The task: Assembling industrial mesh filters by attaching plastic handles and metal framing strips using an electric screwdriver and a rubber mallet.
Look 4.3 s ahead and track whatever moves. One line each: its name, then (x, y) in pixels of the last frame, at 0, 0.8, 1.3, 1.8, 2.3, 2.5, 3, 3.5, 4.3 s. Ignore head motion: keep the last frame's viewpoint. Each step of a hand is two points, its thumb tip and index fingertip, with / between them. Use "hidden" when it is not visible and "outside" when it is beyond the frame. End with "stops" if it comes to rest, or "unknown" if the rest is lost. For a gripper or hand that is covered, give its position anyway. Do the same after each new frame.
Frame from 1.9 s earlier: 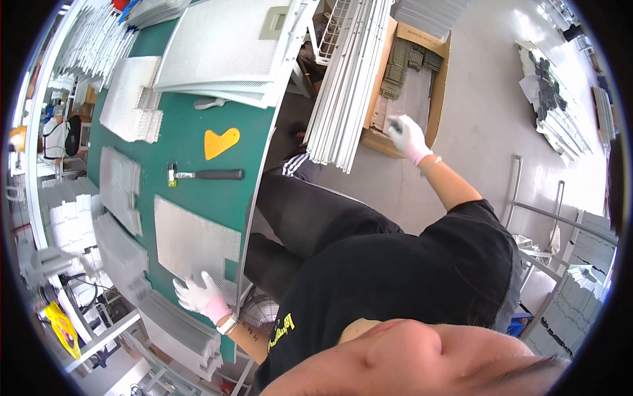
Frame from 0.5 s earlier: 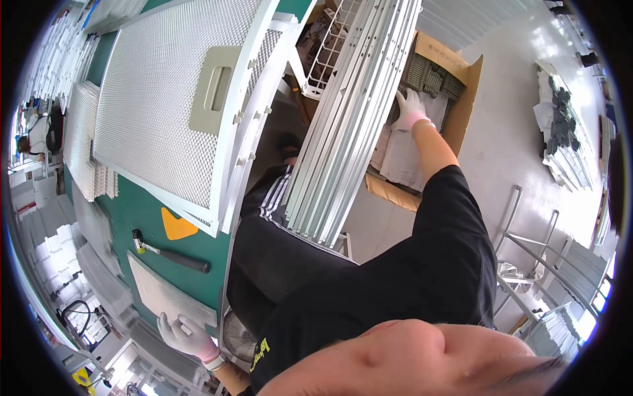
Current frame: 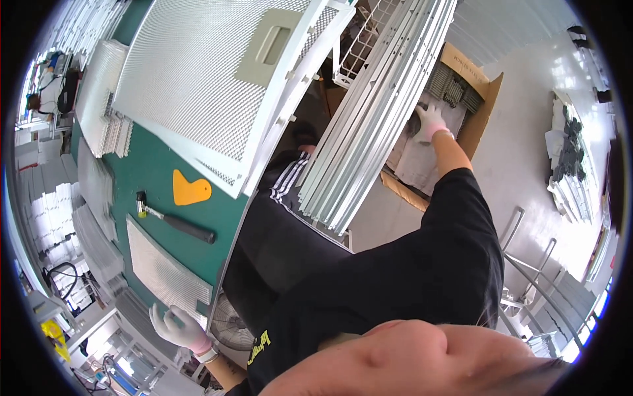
notched silver mesh sheet: (166, 272) (173, 268) (183, 271) (183, 276) stops
stack of gray plastic handles: (415, 122) (109, 322) (109, 217) (110, 238) (124, 348) stops
single gray plastic handle: hidden hidden hidden (156, 152) (144, 233) (247, 310) (242, 296) stops
left hand: (169, 309)/(169, 311) (185, 296)/(166, 289) (205, 297)/(182, 288) (253, 324)/(261, 311) (234, 309)/(239, 297) (229, 307)/(236, 296) (229, 308)/(236, 298) (224, 313)/(227, 304) (235, 316)/(240, 294)
right hand: (418, 137)/(421, 104) (186, 246)/(117, 238) (164, 152)/(139, 147) (154, 150)/(150, 140) (149, 238)/(133, 221) (244, 319)/(238, 314) (240, 297)/(245, 295) (237, 301)/(243, 298) (238, 302)/(243, 298)

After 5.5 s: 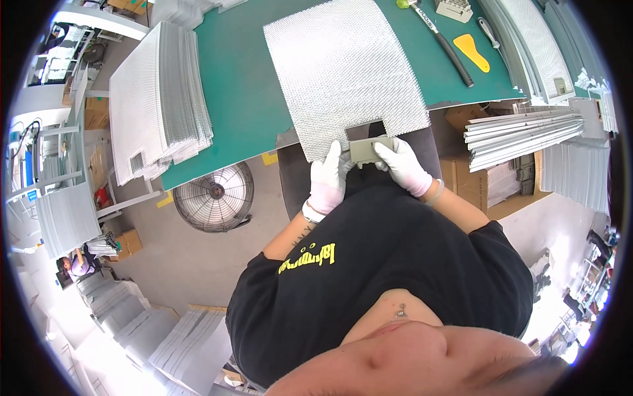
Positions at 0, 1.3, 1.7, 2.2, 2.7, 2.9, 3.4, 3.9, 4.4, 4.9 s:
notched silver mesh sheet: (344, 75) (341, 77) (351, 72) (361, 91) (368, 89) (365, 57) (359, 52) stops
single gray plastic handle: (371, 149) (364, 149) (372, 146) (409, 143) (402, 146) (378, 113) (382, 103) stops
long metal framing strip: hidden hidden hidden hidden hidden hidden (526, 133) (481, 130) (420, 171) (443, 178)
left hand: (336, 145)/(346, 140) (353, 151)/(365, 150) (370, 127)/(377, 106) (403, 131)/(409, 100) (395, 131)/(405, 105) (373, 96)/(387, 71) (397, 174)/(403, 163) (399, 139)/(405, 122) (160, 174)/(185, 150) (305, 122)/(320, 118)
right hand: (374, 145)/(369, 148) (385, 140)/(382, 142) (380, 141)/(367, 152) (417, 128)/(406, 128) (406, 126)/(390, 131) (405, 154)/(402, 138) (450, 138)/(453, 136) (366, 186)/(371, 177) (554, 135)/(546, 123) (451, 11)/(438, 14)

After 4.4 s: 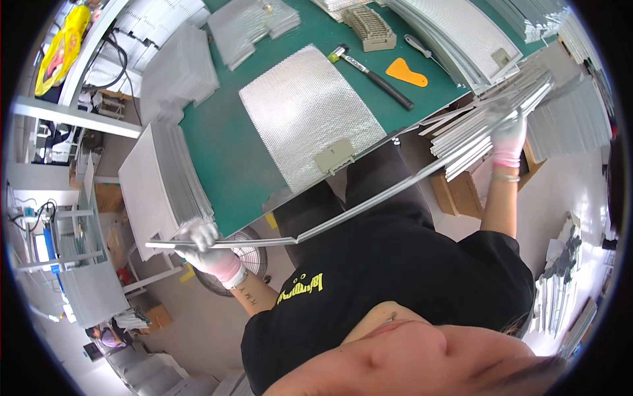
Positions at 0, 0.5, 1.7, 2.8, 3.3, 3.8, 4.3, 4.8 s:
notched silver mesh sheet: (310, 116) (310, 116) (310, 116) (274, 113) (276, 119) (292, 122) (265, 101) (269, 103)
single gray plastic handle: (334, 155) (334, 155) (334, 155) (297, 141) (307, 145) (309, 173) (285, 133) (287, 138)
long metal framing strip: (371, 203) (410, 199) (397, 191) (413, 182) (396, 163) (403, 188) (397, 188) (399, 194)
left hand: (177, 246)/(192, 226) (280, 188)/(293, 181) (354, 196)/(362, 198) (323, 122)/(343, 118) (254, 184)/(248, 170) (349, 159)/(363, 151) (319, 104)/(325, 97) (323, 109)/(328, 101)
right hand: (515, 108)/(503, 101) (373, 46)/(363, 54) (356, 142)/(349, 126) (384, 132)/(377, 107) (356, 129)/(345, 106) (370, 151)/(359, 123) (370, 150)/(361, 128) (373, 159)/(363, 139)

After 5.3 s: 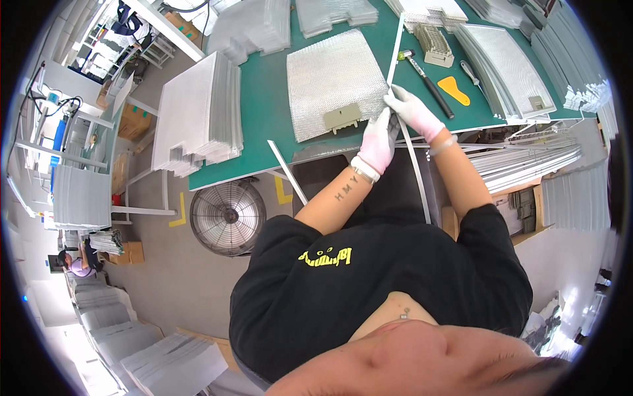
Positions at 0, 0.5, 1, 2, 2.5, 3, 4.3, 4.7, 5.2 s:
notched silver mesh sheet: (336, 83) (332, 81) (347, 60) (232, 78) outside outside (311, 48) (332, 64) (333, 77)
single gray plastic handle: (342, 117) (338, 115) (354, 111) (285, 166) (315, 45) (328, 48) (339, 88) (341, 109) (343, 116)
long metal framing strip: (417, 173) (412, 170) (423, 167) (391, 165) (402, 91) (400, 85) (391, 74) (391, 90) (395, 97)
left hand: (384, 111)/(392, 105) (280, 123)/(285, 111) (305, 119)/(292, 101) (217, 207)/(206, 184) (227, 62)/(215, 46) (267, 64)/(253, 49) (259, 81)/(249, 75) (286, 102)/(280, 92) (299, 118)/(292, 104)
right hand: (386, 97)/(387, 86) (378, 102)/(379, 102) (403, 102)/(398, 93) (349, 124)/(332, 86) (389, 26)/(385, 3) (391, 34)/(391, 12) (406, 38)/(406, 29) (389, 72)/(388, 56) (387, 79)/(386, 64)

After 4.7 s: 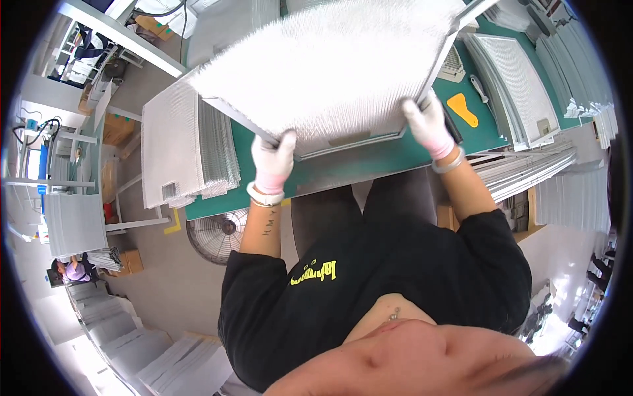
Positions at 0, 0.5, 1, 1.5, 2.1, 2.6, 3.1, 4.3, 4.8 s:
notched silver mesh sheet: (336, 79) (336, 91) (231, 174) (232, 215) (242, 218) (228, 212) (309, 80) (370, 125) (391, 202)
single gray plastic handle: (349, 139) (350, 141) (326, 158) (307, 173) (318, 190) (297, 170) (339, 147) hidden (368, 142)
long metal framing strip: (408, 124) (408, 125) (267, 210) (292, 275) (305, 268) (288, 264) (409, 105) (471, 110) (448, 151)
left hand: (289, 134)/(281, 120) (301, 144)/(292, 127) (258, 126)/(256, 107) (250, 165)/(244, 149) (268, 163)/(257, 151) (237, 142)/(224, 133) (237, 149)/(229, 127) (282, 152)/(284, 142) (270, 249)/(300, 235)
right hand: (406, 102)/(404, 79) (402, 106)/(399, 85) (319, 196)/(314, 187) (322, 244)/(306, 237) (343, 187)/(326, 173) (336, 232)/(312, 231) (389, 130)/(395, 97) (479, 109)/(469, 94) (482, 211)/(480, 203)

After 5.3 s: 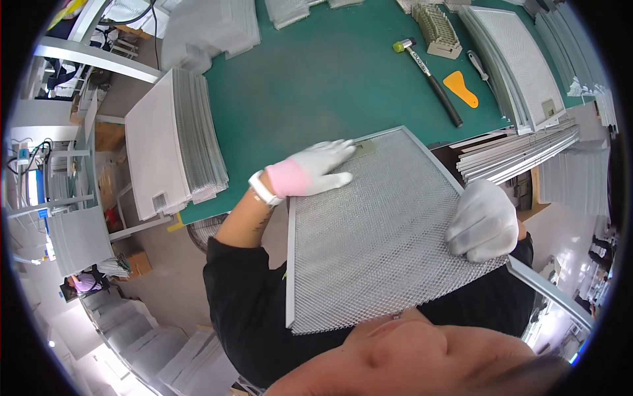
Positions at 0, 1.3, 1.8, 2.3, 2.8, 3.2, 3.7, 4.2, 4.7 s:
notched silver mesh sheet: (381, 228) (379, 233) (362, 157) (350, 109) (338, 98) (339, 100) (344, 103) (335, 101) (348, 123)
single gray plastic handle: (362, 149) hidden hidden (352, 141) (355, 146) (356, 150) (360, 153) (357, 151) (348, 150)
long metal framing strip: (447, 175) (450, 178) (488, 118) (444, 110) (440, 107) (443, 111) (445, 113) (432, 122) (443, 125)
left hand: (345, 180)/(347, 149) (375, 160)/(387, 138) (251, 176)/(288, 151) (227, 147)/(222, 137) (212, 111)/(200, 103) (212, 115)/(202, 108) (225, 124)/(223, 117) (227, 121)/(222, 114) (241, 143)/(238, 138)
right hand: (463, 251)/(465, 247) (465, 252)/(472, 248) (459, 123)/(457, 123) (449, 74)/(445, 61) (447, 50)/(440, 21) (451, 60)/(463, 33) (459, 68)/(464, 50) (426, 49)/(430, 35) (461, 87)/(461, 65)

